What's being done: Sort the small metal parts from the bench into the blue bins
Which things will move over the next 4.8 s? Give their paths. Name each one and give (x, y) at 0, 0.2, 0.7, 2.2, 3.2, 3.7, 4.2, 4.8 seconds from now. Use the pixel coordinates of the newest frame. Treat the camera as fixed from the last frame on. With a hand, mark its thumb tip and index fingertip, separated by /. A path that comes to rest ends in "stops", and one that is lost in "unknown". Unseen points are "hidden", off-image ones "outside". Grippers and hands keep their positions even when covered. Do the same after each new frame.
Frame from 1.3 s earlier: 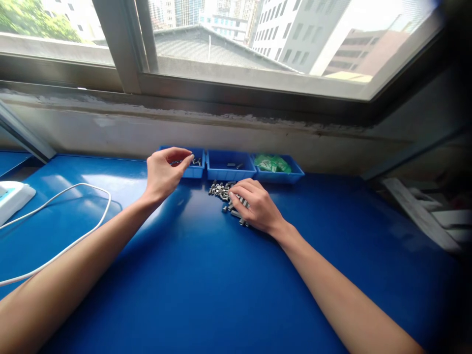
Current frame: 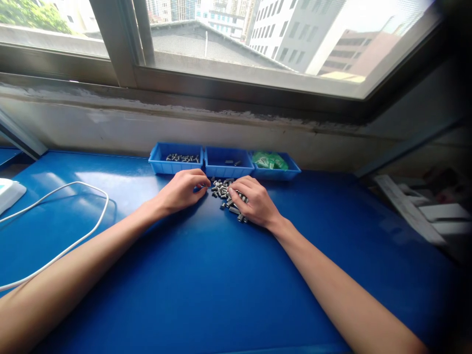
small metal bolt: (207, 187) (213, 182) (208, 177) hidden hidden hidden hidden hidden
small metal bolt: hidden hidden hidden (209, 184) (196, 158) hidden hidden hidden
small metal bolt: hidden hidden hidden hidden hidden (212, 186) (214, 183) (185, 151)
left hand: (207, 188)/(213, 189) (215, 183)/(215, 180) (216, 174)/(208, 180) (210, 184)/(213, 182) (198, 160)/(199, 151) (206, 190)/(216, 189) (219, 181)/(213, 188) (190, 150)/(185, 143)

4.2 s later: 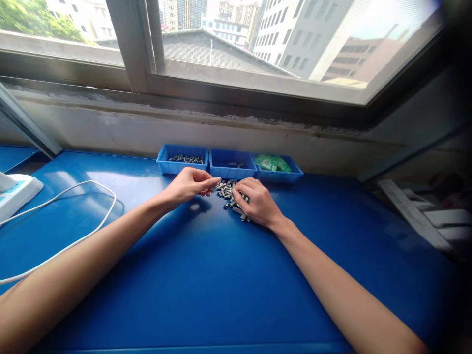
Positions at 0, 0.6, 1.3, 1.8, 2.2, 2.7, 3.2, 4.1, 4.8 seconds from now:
small metal bolt: (218, 183) (191, 153) hidden hidden hidden hidden hidden hidden hidden
small metal bolt: hidden hidden hidden (215, 187) (218, 183) (190, 153) hidden hidden hidden
small metal bolt: hidden hidden hidden hidden hidden (213, 186) (213, 186) (213, 187) (209, 177)
left hand: (223, 181)/(217, 188) (196, 151)/(190, 144) (214, 195)/(223, 192) (210, 190)/(216, 190) (219, 182)/(218, 178) (193, 154)/(191, 151) (208, 179)/(219, 177) (214, 188)/(215, 187) (211, 180)/(211, 171)

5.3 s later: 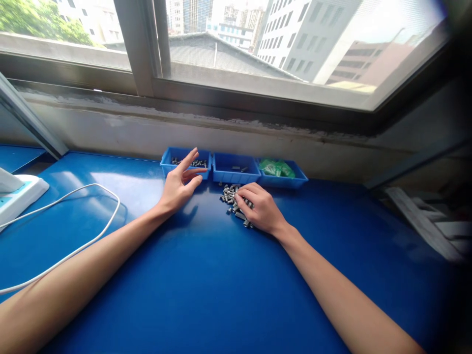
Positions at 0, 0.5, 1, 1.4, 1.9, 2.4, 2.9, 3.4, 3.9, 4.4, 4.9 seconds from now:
small metal bolt: hidden hidden (218, 192) (216, 190) (204, 167) hidden hidden hidden hidden hidden hidden
small metal bolt: hidden hidden hidden hidden hidden hidden hidden (215, 189) (208, 179) hidden hidden
left hand: (204, 177)/(198, 148) (219, 200)/(231, 189) (214, 195)/(223, 191) (219, 192)/(215, 193) (202, 169)/(206, 167) (207, 177)/(211, 160) (220, 203)/(232, 194) (216, 190)/(216, 190) (212, 179)/(210, 174) (210, 179)/(202, 152) (221, 204)/(230, 200)

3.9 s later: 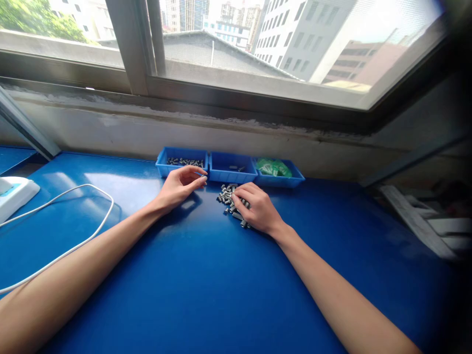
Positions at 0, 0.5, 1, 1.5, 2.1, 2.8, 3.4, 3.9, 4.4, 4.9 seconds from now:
small metal bolt: hidden hidden (221, 200) (207, 180) (195, 166) hidden hidden hidden hidden hidden
small metal bolt: hidden hidden hidden hidden hidden hidden (219, 196) (211, 182) hidden hidden
small metal bolt: hidden hidden hidden hidden hidden hidden hidden hidden (223, 200) (204, 164)
left hand: (209, 179)/(207, 174) (207, 178)/(199, 151) (218, 204)/(228, 199) (209, 178)/(208, 179) (196, 164)/(191, 160) (219, 202)/(227, 198) (218, 198)/(224, 197) (215, 181)/(213, 178) (221, 204)/(228, 199) (205, 167)/(205, 164)

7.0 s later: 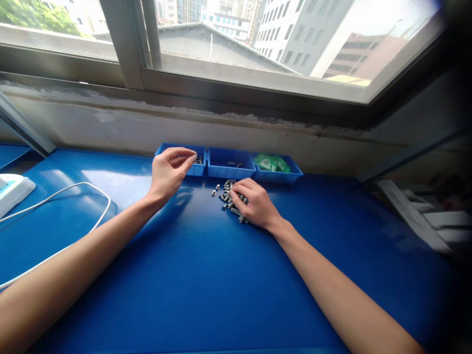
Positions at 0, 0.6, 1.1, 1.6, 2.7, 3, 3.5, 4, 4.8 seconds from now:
small metal bolt: (214, 193) (212, 189) (211, 186) (211, 173) hidden hidden hidden hidden hidden
small metal bolt: (218, 187) (218, 187) (218, 187) (218, 187) (217, 188) (220, 187) (192, 155) hidden hidden
left hand: (199, 156)/(196, 154) (215, 197)/(226, 195) (215, 187)/(217, 181) (217, 173)/(210, 175) (216, 191)/(219, 188) (222, 191)/(217, 189) (194, 154)/(190, 142) (224, 204)/(234, 190) (215, 193)/(219, 189)
right hand: (232, 193)/(230, 197) (232, 192)/(229, 197) (231, 192)/(230, 197) (232, 193)/(230, 197) (231, 193)/(230, 197) (231, 193)/(229, 197) (232, 193)/(230, 197) (234, 189)/(231, 195) (249, 177)/(246, 187)

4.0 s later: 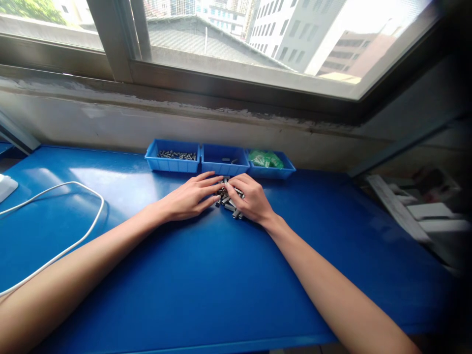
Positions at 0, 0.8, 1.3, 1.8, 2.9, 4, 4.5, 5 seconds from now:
small metal bolt: hidden (210, 185) (205, 172) hidden hidden hidden hidden hidden
small metal bolt: hidden (215, 187) (215, 187) (215, 187) (215, 187) (208, 186) (206, 180) (198, 162)
left hand: (218, 200)/(228, 186) (209, 189)/(213, 186) (205, 173)/(204, 169) (202, 172)/(207, 165) (214, 183)/(210, 180) (206, 191)/(211, 190) (210, 180)/(208, 177) (199, 165)/(200, 158)
right hand: (228, 186)/(226, 191) (244, 173)/(240, 183) (239, 176)/(237, 184) (236, 178)/(235, 186) (234, 180)/(233, 189) stops

